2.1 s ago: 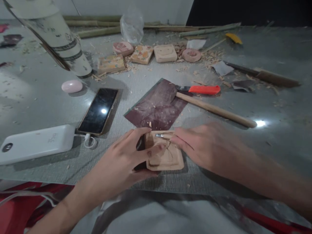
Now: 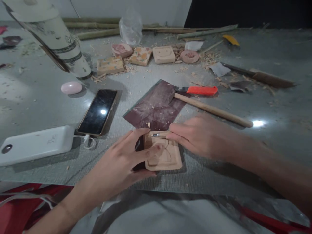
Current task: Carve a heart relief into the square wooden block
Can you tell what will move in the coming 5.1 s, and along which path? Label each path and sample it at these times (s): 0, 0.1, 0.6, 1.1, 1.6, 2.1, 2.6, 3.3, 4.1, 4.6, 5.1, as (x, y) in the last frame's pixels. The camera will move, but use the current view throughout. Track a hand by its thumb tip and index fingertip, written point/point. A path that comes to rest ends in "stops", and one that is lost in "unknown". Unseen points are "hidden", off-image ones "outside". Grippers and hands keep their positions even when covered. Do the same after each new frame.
square wooden block with heart relief: (163, 151) (162, 151) (163, 151) (164, 152) (163, 151) (163, 152) (167, 145) (189, 135) (176, 138) (172, 126) (163, 124)
red-handled utility knife: (198, 90) (198, 90) (198, 90) (198, 90) (198, 90) (198, 90) (199, 86) (236, 96) (211, 106) (208, 104) (190, 134)
slim wooden-handled carving gouge: (166, 135) (165, 135) (164, 135) (192, 93) (202, 67) stops
left hand: (149, 166)/(160, 150) (149, 166)/(160, 151) (149, 165)/(160, 149) (149, 171)/(159, 146) (140, 139)/(143, 134) (152, 137)/(152, 128) (163, 160)/(163, 132) (174, 125)/(171, 104) (199, 172)/(172, 103) (195, 154)/(161, 99) (191, 150)/(149, 101)
right hand: (167, 136)/(182, 140) (167, 137)/(180, 139) (165, 135)/(181, 140) (198, 92)/(191, 94) (210, 86)/(205, 86) (191, 102)/(194, 105) (199, 89)/(192, 88) (188, 129)/(181, 115) (176, 121)/(188, 125) (192, 108)/(189, 117) (183, 139)/(185, 139)

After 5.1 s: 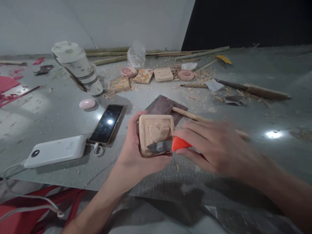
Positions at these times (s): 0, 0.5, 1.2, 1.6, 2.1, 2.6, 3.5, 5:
left hand: (179, 156)/(147, 115) (174, 159)/(149, 115) (176, 162)/(149, 117) (175, 158)/(151, 117) (176, 161)/(149, 117) (178, 154)/(150, 120) (177, 156)/(150, 118) (174, 147)/(150, 122)
right hand: (175, 148)/(180, 148) (176, 147)/(180, 148) (178, 148)/(183, 148) (177, 150)/(182, 148) (178, 149)/(185, 150) (177, 148)/(183, 148) (179, 146)/(184, 147) (175, 144)/(181, 140)

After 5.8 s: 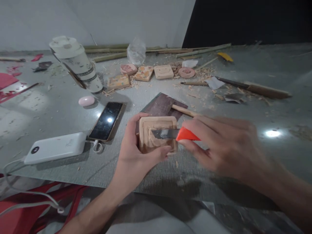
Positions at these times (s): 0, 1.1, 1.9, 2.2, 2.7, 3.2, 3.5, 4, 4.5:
square wooden block with heart relief: (158, 135) (157, 134) (160, 138) (159, 140) (160, 141) (160, 138) (159, 140) (159, 137) (160, 143)
red-handled utility knife: (183, 135) (181, 138) (178, 140) (177, 141) (178, 136) (178, 140) (177, 140) (178, 140) (178, 138)
left hand: (174, 145)/(149, 119) (174, 150)/(149, 121) (173, 145)/(154, 123) (172, 145)/(153, 124) (171, 141)/(151, 124) (173, 146)/(154, 123) (169, 142)/(153, 124) (173, 146)/(152, 122) (168, 142)/(155, 126)
right hand: (182, 135)/(189, 137) (180, 140)/(187, 143) (179, 141)/(187, 143) (177, 141)/(185, 142) (176, 139)/(186, 137) (178, 140)/(184, 140) (175, 141)/(183, 140) (179, 140)/(184, 139) (178, 139)/(185, 140)

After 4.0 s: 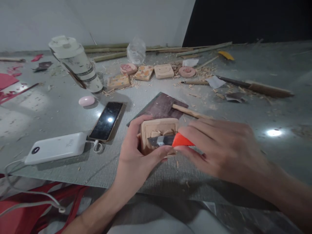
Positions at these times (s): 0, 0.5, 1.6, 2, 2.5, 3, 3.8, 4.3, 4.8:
square wooden block with heart relief: (159, 136) (161, 143) (161, 142) (158, 140) (158, 133) (159, 131) (128, 135) (120, 137) (121, 137)
red-handled utility knife: (178, 140) (179, 138) (182, 132) (189, 125) (184, 134) (193, 121) (185, 134) (177, 147) (182, 135)
left hand: (174, 146)/(152, 122) (169, 142)/(155, 126) (165, 138)/(153, 124) (150, 131)/(149, 121) (165, 144)/(147, 116) (152, 145)/(144, 124) (143, 140)/(130, 101) (157, 154)/(148, 128) (144, 148)/(136, 118)
right hand: (180, 140)/(185, 139) (179, 139)/(185, 140) (178, 134)/(188, 136) (186, 128)/(190, 126) (181, 136)/(189, 134) (179, 124)/(183, 124) (171, 137)/(182, 139) (174, 149)/(181, 153) (178, 138)/(187, 144)

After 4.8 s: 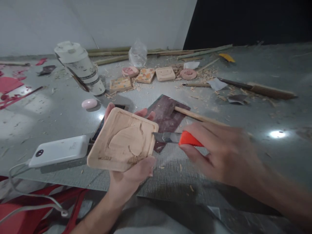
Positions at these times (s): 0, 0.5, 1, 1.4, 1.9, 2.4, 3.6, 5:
square wooden block with heart relief: (124, 140) (130, 141) (149, 143) (165, 112) (164, 118) (168, 116) (164, 111) (160, 120)
red-handled utility knife: (186, 138) (188, 137) (196, 112) (201, 103) (195, 118) (191, 121) (186, 131) (185, 143)
left hand: (147, 151)/(138, 121) (117, 132)/(132, 106) (130, 115)/(159, 116) (153, 73)/(177, 86) (176, 125)/(172, 101) (182, 131)/(171, 102) (183, 136)/(164, 97) (189, 145)/(186, 128)
right hand: (182, 141)/(191, 148) (181, 141)/(190, 142) (194, 107)/(196, 123) (199, 100)/(198, 115) (191, 119)/(192, 120) (187, 123)/(189, 122) (181, 134)/(185, 134) (179, 148)/(182, 147)

